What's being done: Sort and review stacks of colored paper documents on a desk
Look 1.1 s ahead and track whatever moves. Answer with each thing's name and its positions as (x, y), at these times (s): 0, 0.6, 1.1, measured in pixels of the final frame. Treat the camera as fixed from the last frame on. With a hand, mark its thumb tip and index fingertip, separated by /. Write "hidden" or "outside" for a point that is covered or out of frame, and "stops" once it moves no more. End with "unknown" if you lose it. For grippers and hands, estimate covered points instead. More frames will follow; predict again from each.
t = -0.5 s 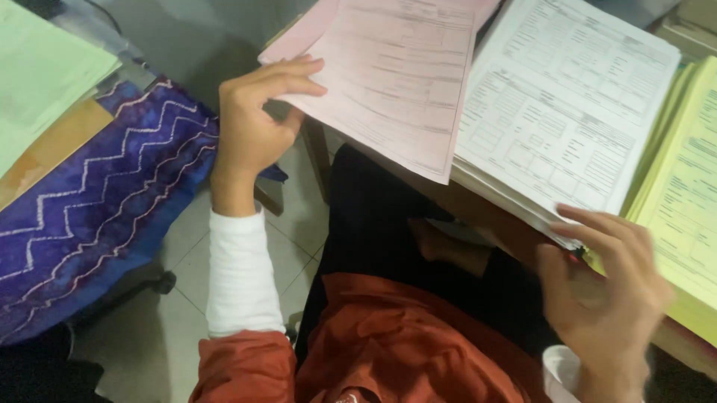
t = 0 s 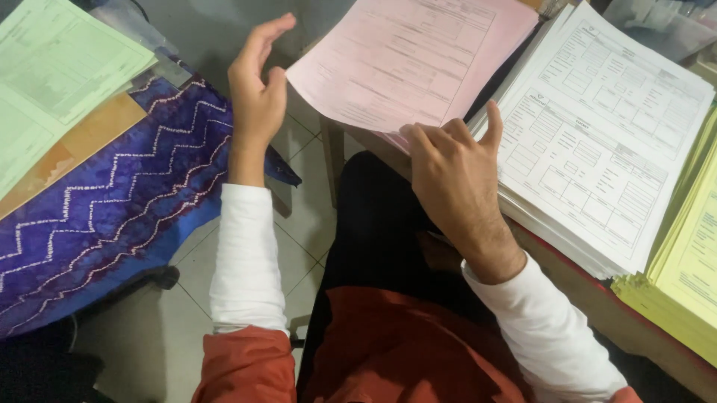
pink printed form sheet: (398, 56) (413, 55) (420, 63)
left hand: (285, 71)/(300, 30) (314, 68)/(315, 50) (317, 71)/(318, 66)
right hand: (413, 137)/(407, 134) (396, 137)/(407, 131) (476, 197)/(490, 168)

